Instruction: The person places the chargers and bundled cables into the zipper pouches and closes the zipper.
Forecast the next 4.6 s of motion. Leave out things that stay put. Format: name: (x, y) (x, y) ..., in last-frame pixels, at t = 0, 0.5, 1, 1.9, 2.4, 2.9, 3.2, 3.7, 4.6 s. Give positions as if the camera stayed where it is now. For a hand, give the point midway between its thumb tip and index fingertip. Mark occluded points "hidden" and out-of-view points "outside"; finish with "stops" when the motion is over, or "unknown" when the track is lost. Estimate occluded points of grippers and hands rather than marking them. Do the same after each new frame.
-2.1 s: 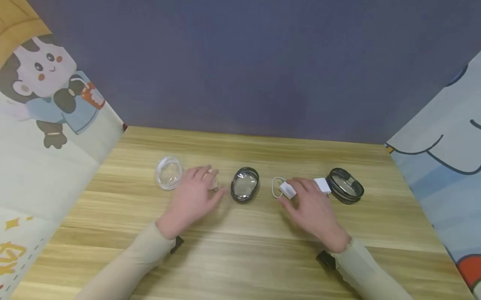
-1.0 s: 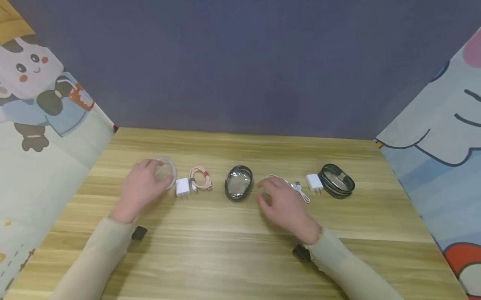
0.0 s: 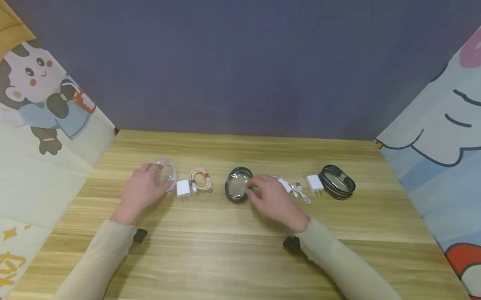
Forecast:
coiled pink cable: (200, 179) (200, 179) (200, 179) (200, 179) (198, 178) (198, 186) (199, 185) (203, 183) (190, 172)
right hand: (248, 189) (241, 183) (228, 182) (205, 190) (200, 193) (201, 198) (202, 191) (205, 187) (191, 177)

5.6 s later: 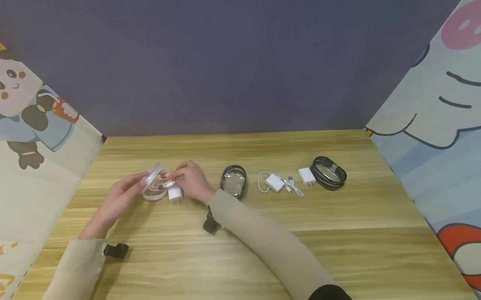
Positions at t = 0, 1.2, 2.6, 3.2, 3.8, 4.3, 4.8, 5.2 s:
coiled pink cable: (165, 179) (156, 189) stops
right hand: (169, 182) (161, 179) (163, 178) (170, 174) (170, 182) (169, 194) (174, 194) (176, 193)

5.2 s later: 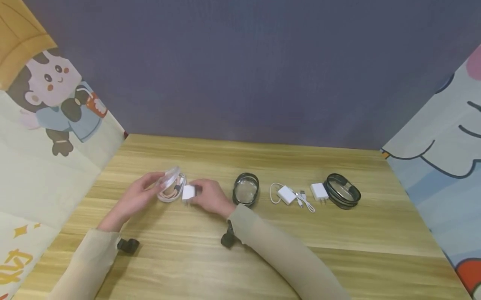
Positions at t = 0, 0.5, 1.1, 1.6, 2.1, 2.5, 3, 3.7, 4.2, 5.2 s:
white charger: (189, 193) (189, 191) (188, 189) (180, 183) (173, 181) stops
right hand: (188, 194) (188, 193) (188, 189) (179, 185) (173, 183) (172, 183) (174, 183) (178, 182) (190, 173) (189, 173)

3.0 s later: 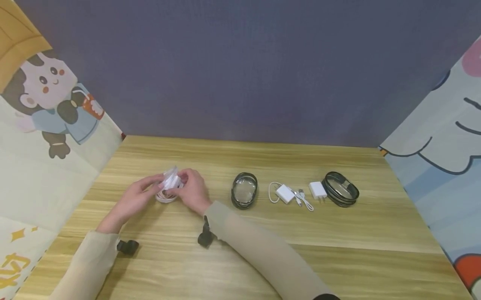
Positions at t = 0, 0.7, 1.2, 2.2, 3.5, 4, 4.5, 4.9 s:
clear zipper pouch with white trim: (168, 186) (168, 186) (169, 186) (169, 186) (167, 183) (169, 180) (173, 181) (178, 182)
coiled pink cable: (168, 194) (167, 193) (168, 192) (166, 187) (166, 179) (166, 175) (170, 177) hidden
left hand: (163, 180) (163, 181) (161, 179) (167, 182) (169, 178) (174, 174) (179, 176) (183, 182)
right hand: (172, 184) (176, 183) (188, 173) (187, 174) (180, 180) (180, 179) (189, 180) (200, 179)

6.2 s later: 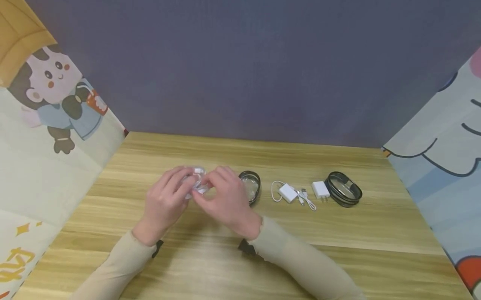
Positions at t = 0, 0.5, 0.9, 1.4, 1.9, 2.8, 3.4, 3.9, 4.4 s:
left hand: (192, 178) (195, 179) (195, 177) (196, 183) (197, 181) (201, 185) (197, 190) (197, 190) (202, 192)
right hand: (198, 189) (198, 188) (201, 185) (204, 185) (207, 182) (216, 183) (220, 184) stops

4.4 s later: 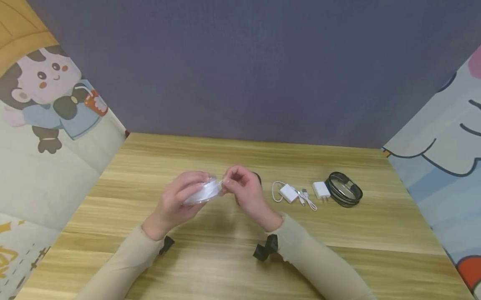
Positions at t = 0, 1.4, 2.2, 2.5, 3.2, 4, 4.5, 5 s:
clear zipper pouch with white trim: (201, 190) (201, 191) (200, 190) (203, 187) (206, 182) stops
left hand: (205, 192) (203, 196) (201, 195) (204, 191) (208, 189) (214, 189) (212, 191) (212, 195)

